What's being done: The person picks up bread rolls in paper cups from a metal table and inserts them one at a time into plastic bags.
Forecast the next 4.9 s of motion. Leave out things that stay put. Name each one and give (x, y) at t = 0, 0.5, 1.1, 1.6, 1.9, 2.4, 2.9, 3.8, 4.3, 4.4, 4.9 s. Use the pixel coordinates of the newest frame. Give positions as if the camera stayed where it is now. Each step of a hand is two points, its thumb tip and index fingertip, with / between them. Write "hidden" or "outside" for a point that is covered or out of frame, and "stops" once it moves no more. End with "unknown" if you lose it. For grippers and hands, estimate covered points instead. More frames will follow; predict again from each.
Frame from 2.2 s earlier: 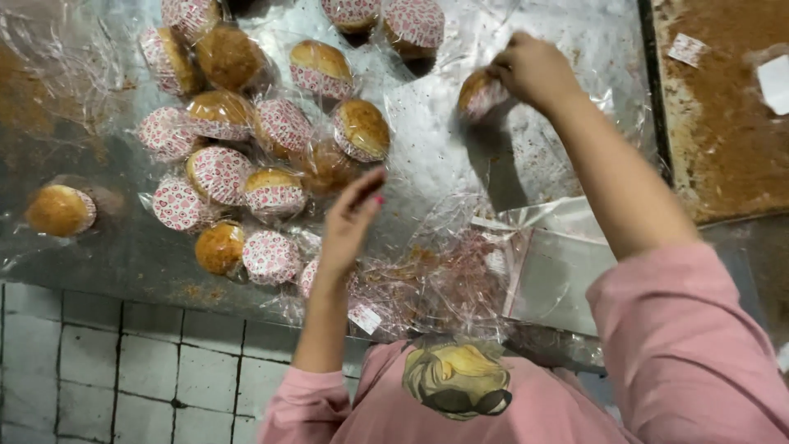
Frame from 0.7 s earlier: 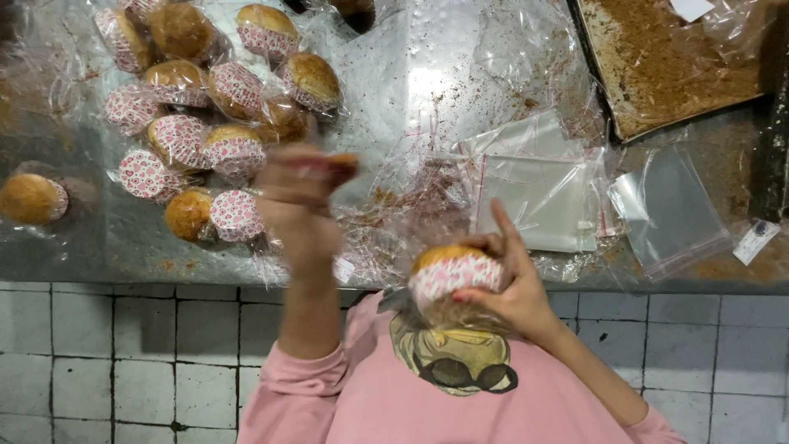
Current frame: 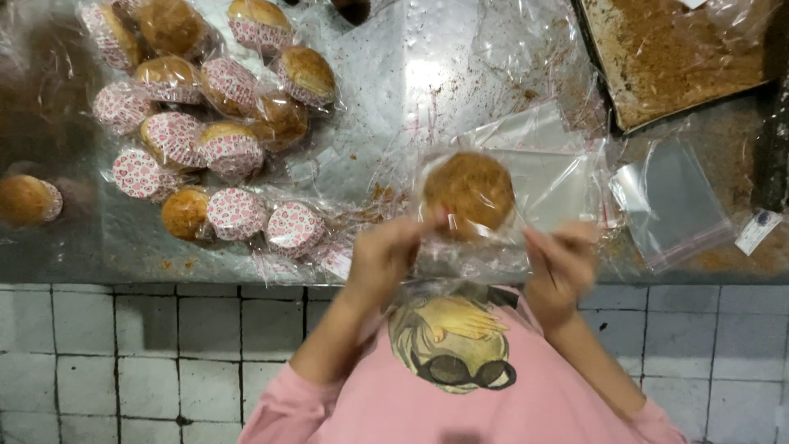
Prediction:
bagged bread roll in paper cup: (469, 195) (427, 125) (415, 181) (114, 25) outside hidden hidden hidden hidden hidden hidden
bagged bread roll in paper cup: outside outside outside outside outside (435, 155) (459, 281) (478, 225) (437, 164) (427, 122) (419, 179)
left hand: (415, 234)/(439, 226) (396, 183)/(400, 175) (400, 196)/(384, 162) (153, 69)/(163, 60) (262, 88)/(251, 70) (423, 213)/(388, 148) (484, 223)/(488, 209) (445, 212)/(453, 200) (385, 164)/(403, 167) (371, 160)/(399, 168) (396, 193)/(382, 162)
right hand: (537, 240)/(528, 237) (486, 185)/(477, 166) (437, 185)/(437, 163) (394, 3)/outside outside (457, 183)/(488, 112) (454, 307)/(486, 198) (521, 234)/(517, 206) (501, 171)/(485, 157) (501, 176)/(481, 158) (448, 183)/(445, 156)

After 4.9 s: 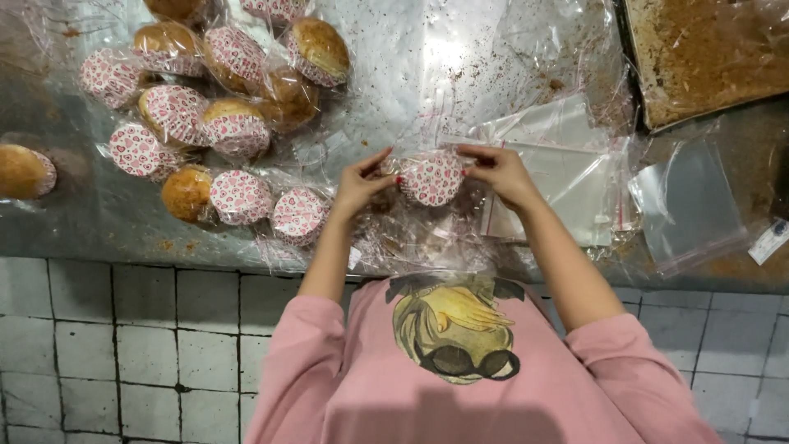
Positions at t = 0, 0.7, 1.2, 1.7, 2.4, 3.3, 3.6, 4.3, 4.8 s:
bagged bread roll in paper cup: (432, 178) outside outside hidden hidden hidden hidden hidden hidden
bagged bread roll in paper cup: outside outside (416, 10) (470, 239) (480, 262) (438, 135) (423, 205) (356, 186) hidden
bagged bread roll in paper cup: (318, 51) (318, 51) (318, 51) (318, 51) (318, 51) (318, 51) (318, 51) (318, 51) (332, 59)
left hand: (404, 186)/(390, 152) outside (399, 82)/outside (445, 230)/(416, 159) (174, 165)/(203, 148) (377, 184)/(394, 179) (388, 215)/(382, 185) (362, 203)/(361, 153) (320, 208)/(260, 178)
right hand: (458, 179)/(457, 149) outside outside (477, 261)/(513, 157) (491, 279)/(552, 183) (539, 175)/(501, 171) (473, 211)/(469, 183) (391, 153)/(384, 146) (313, 72)/(332, 54)

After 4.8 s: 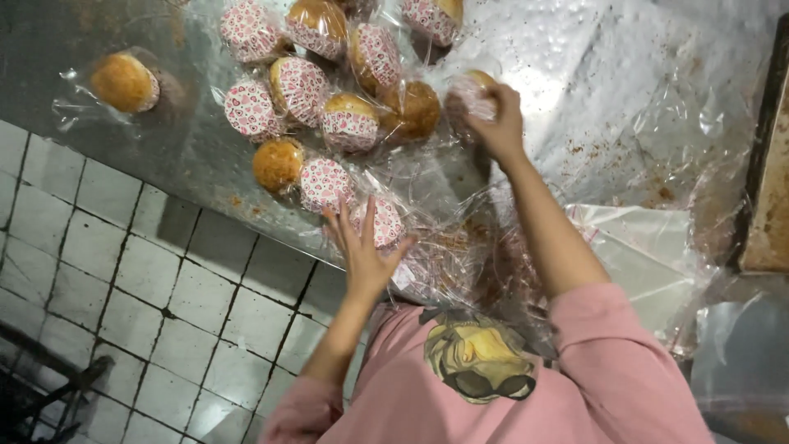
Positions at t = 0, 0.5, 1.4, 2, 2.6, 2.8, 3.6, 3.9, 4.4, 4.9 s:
bagged bread roll in paper cup: (473, 99) (553, 242) (560, 385) (560, 422) (585, 369) (598, 338) (518, 271) (506, 257) (488, 282) outside
bagged dark brown bread roll: (409, 110) (409, 110) (409, 110) (409, 110) (409, 110) (409, 110) (409, 110) (409, 110) (409, 110) (436, 68)
bagged bread roll in paper cup: (377, 222) (368, 160) (350, 42) stops
bagged bread roll in paper cup: (325, 185) (312, 98) (323, 111) stops
bagged bread roll in paper cup: (350, 123) (319, 5) (322, 25) (322, 25) (322, 25) (322, 25) (322, 25) (322, 25) (322, 25) hidden
bagged bread roll in paper cup: (297, 90) (255, 30) (233, 27) stops
left hand: (412, 236)/(371, 192) (359, 35)/(348, 4) (587, 374)/(601, 362) (633, 359)/(634, 349) (569, 342)/(582, 337) (543, 363)/(558, 364) (489, 265)/(488, 238) (485, 247)/(480, 214) (496, 294)/(503, 245) (455, 93)/(404, 28)
right hand: (456, 108)/(479, 96) (566, 269)/(609, 203) (548, 414)/(606, 329) (539, 431)/(634, 358) (644, 400)/(676, 351) (646, 390)/(654, 387) (566, 302)/(561, 270) (546, 270)/(552, 241) (521, 292)/(528, 274) (554, 294)/(558, 281)

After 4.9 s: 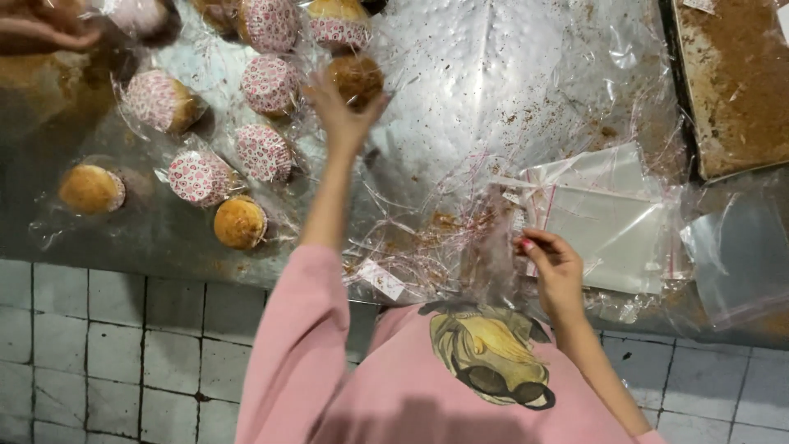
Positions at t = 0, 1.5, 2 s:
bagged dark brown bread roll: (354, 80) (629, 366) (736, 322)
left hand: (377, 96)/(309, 54) (494, 166)/(508, 160) (675, 294)/(691, 292)
right hand: (525, 248)/(525, 235) (615, 400)/(717, 321) (755, 370)/(766, 367)

